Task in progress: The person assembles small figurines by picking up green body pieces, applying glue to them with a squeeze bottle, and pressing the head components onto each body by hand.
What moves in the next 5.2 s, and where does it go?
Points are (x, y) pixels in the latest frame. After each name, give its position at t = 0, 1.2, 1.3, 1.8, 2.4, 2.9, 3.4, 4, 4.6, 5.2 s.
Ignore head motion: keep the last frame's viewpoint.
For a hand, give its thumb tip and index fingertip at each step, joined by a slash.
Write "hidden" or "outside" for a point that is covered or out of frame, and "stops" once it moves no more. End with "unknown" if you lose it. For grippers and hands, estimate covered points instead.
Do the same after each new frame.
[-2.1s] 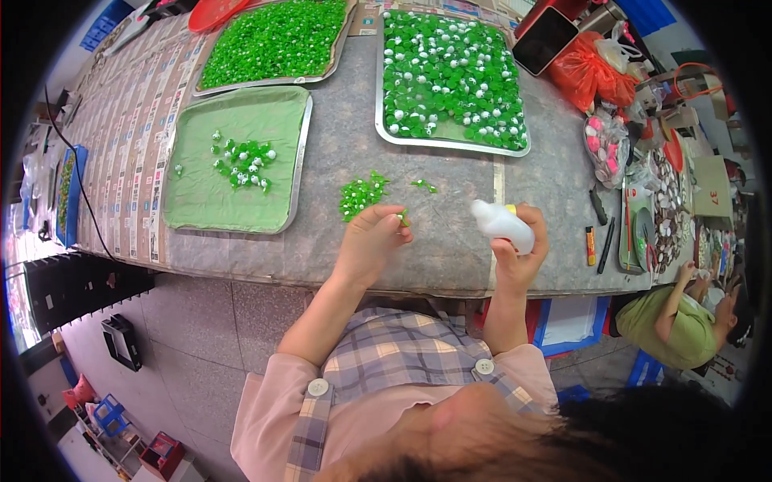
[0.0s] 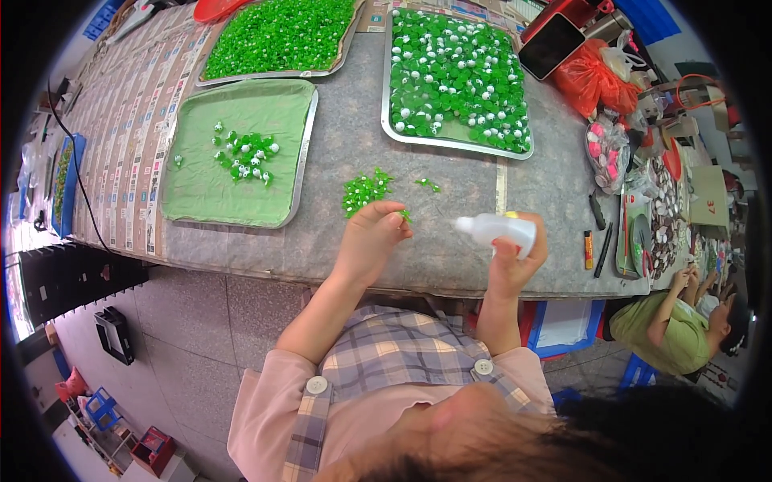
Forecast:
translucent glue squeeze bottle: (498, 231) (545, 196) stops
small green stem body piece: hidden hidden hidden (406, 218) (409, 217) (412, 220) (416, 225) (424, 232) (411, 229) hidden
white and green figurine head: hidden (428, 123) (431, 128) (424, 222) (426, 222) (425, 225) (426, 224) (433, 231) (418, 226) hidden
small green stem body piece: (435, 187) (435, 187) (435, 187) (435, 187) (435, 187) (435, 187) (435, 187) (435, 187) (435, 187) (436, 207)
right hand: (498, 235)/(513, 220) (434, 134)/(439, 127) (439, 143)/(441, 132) (434, 218)/(428, 212) (429, 231)/(429, 216) (430, 235)/(432, 217) (433, 230)/(434, 216) (439, 233)/(432, 219) (430, 224)/(425, 208) (440, 208)/(444, 203)

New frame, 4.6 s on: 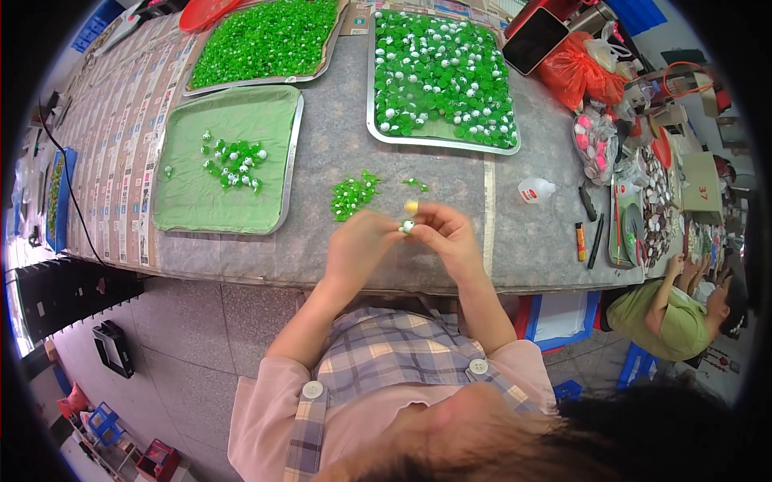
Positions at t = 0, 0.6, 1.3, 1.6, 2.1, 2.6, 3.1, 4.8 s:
translucent glue squeeze bottle: (534, 190) (534, 190) (534, 190) (523, 202) (490, 232) (479, 232) (484, 227) (537, 191)
small green stem body piece: (423, 187) (426, 206) (398, 214) (399, 219) (398, 221) (403, 221) (403, 218) (391, 207)
left hand: (393, 232)/(390, 225) (387, 221)/(389, 207) (389, 214)/(393, 206) (391, 215)/(394, 210) (390, 215)/(395, 213) (395, 216)/(399, 214) (393, 214)/(397, 220) (382, 208)/(385, 203)
right hand: (420, 223)/(415, 208) (430, 207)/(434, 201) (547, 192)/(563, 190) (509, 207)/(517, 190) (480, 250)/(502, 218) (465, 242)/(491, 218) (478, 242)/(497, 211) (563, 185)/(587, 180)

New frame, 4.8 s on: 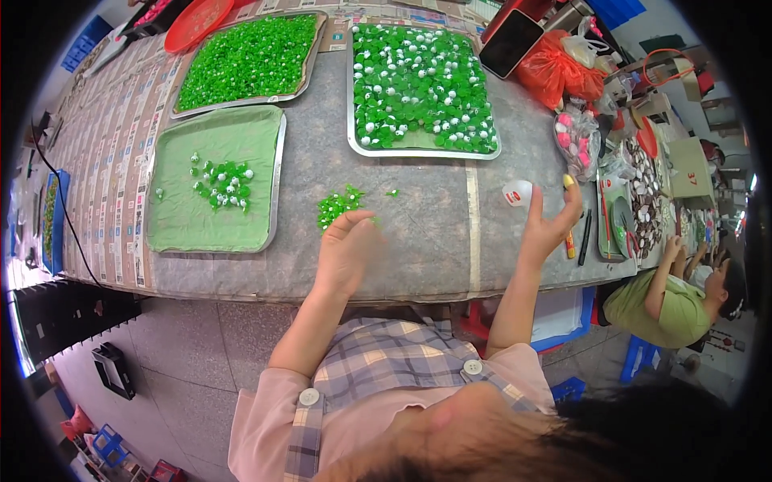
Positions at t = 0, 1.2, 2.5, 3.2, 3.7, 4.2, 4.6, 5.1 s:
small green stem body piece: (375, 219) (390, 229) (396, 232) (402, 242) (395, 245) hidden hidden hidden
white and green figurine head: hidden (402, 226) (404, 233) (409, 240) (403, 244) hidden hidden hidden
small green stem body piece: (393, 193) (393, 193) (393, 193) (393, 193) (393, 193) (393, 194) (398, 237) (368, 219)
left hand: (366, 221)/(370, 216) (381, 229)/(385, 222) (390, 231)/(390, 227) (400, 245)/(398, 238) (400, 252)/(395, 248) (283, 198)/(275, 192) (393, 231)/(400, 232) (362, 221)/(363, 212)
right hand: (547, 185)/(570, 178) (410, 229)/(405, 215) (412, 237)/(410, 221) (417, 241)/(407, 228) (410, 241)/(400, 231) (401, 198)/(402, 190) (405, 242)/(404, 228) (518, 198)/(542, 186)

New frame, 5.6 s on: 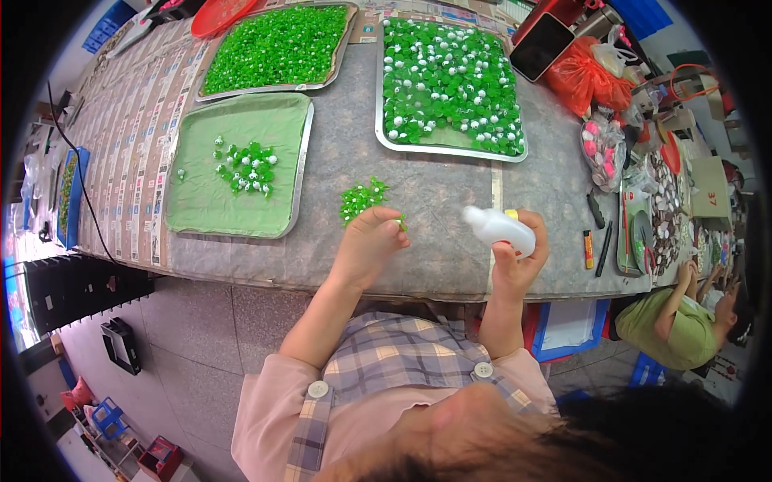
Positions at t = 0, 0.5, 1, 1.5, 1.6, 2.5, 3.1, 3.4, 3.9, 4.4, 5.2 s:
translucent glue squeeze bottle: (502, 230) (473, 238) (481, 236) (484, 238) (483, 238) (543, 195) stops
white and green figurine head: hidden hidden hidden hidden hidden hidden hidden (473, 135) (421, 219) (422, 230) (423, 234)
left hand: (395, 222)/(397, 215) (395, 221)/(398, 218) (394, 219)/(397, 221) (395, 219)/(398, 219) (394, 221)/(397, 217) (389, 218)/(389, 209) (385, 218)/(387, 209) (377, 218)/(378, 209) (404, 221)/(407, 215) (407, 227)/(407, 218) (401, 223)/(404, 218)
right hand: (496, 242)/(513, 221) (465, 246)/(491, 225) (470, 242)/(495, 223) (476, 243)/(499, 224) (477, 246)/(500, 225) (541, 197)/(552, 182) (506, 157)/(512, 150) (473, 141)/(478, 135) (429, 221)/(425, 212) (430, 229)/(436, 221) (432, 235)/(430, 224)

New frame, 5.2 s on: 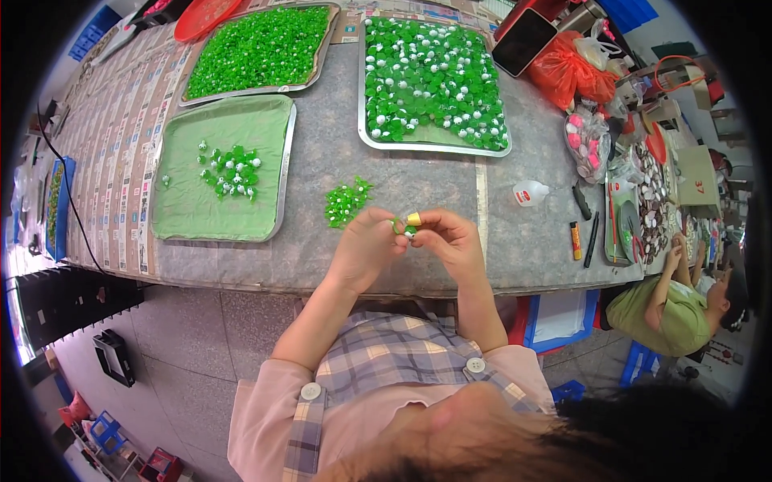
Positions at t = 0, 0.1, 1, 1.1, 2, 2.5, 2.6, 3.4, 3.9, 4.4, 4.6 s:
translucent glue squeeze bottle: (530, 193) (530, 193) (530, 193) (530, 193) (530, 193) (530, 193) (530, 193) (530, 193) (530, 193) (530, 193) (513, 210)
white and green figurine head: (410, 231) (409, 231) (404, 225) (408, 226) (409, 232) (236, 190) hidden hidden hidden hidden hidden
small green stem body piece: hidden hidden hidden hidden hidden hidden hidden (402, 206) (398, 232) (382, 214) (386, 220)
small green stem body piece: hidden hidden hidden hidden hidden (360, 182) (354, 179) (381, 188) stops
left hand: (387, 222)/(390, 216) (383, 219)/(386, 214) (392, 227)/(391, 220) (395, 230)/(394, 224) (403, 243)/(399, 234) (253, 188)/(236, 180) (264, 190)/(248, 178) (371, 219)/(370, 208) (393, 233)/(395, 223) (373, 215)/(376, 209) (377, 217)/(380, 212)
right hand: (418, 233)/(416, 222) (415, 237)/(413, 221) (412, 231)/(412, 218) (413, 236)/(413, 221) (415, 233)/(406, 223) (372, 181)/(372, 172) (362, 181)/(361, 170) (406, 212)/(409, 202) (410, 238)/(409, 229) (516, 195)/(534, 184) (500, 214)/(510, 200)

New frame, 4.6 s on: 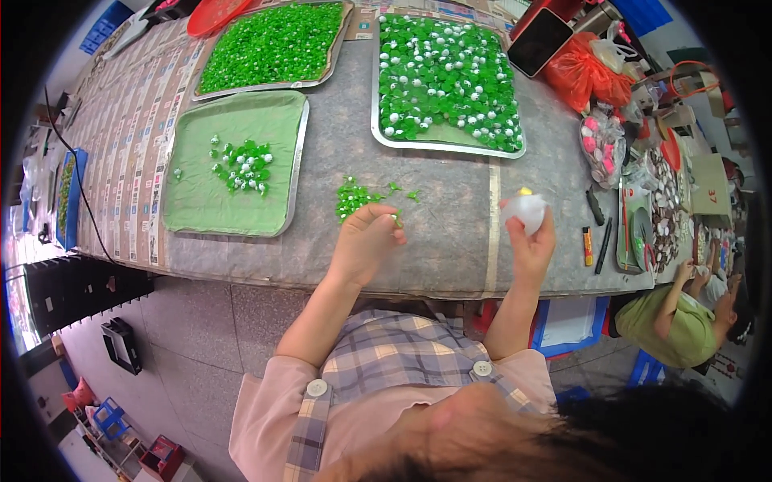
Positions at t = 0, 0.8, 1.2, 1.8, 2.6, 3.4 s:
translucent glue squeeze bottle: (525, 213) (473, 236) (479, 234) (480, 236) (537, 190) (537, 194)
right hand: (512, 217)/(522, 203) (462, 245)/(490, 223) (471, 244)/(497, 220) (479, 246)/(497, 220) (532, 191)/(545, 174) (427, 131)/(431, 121)

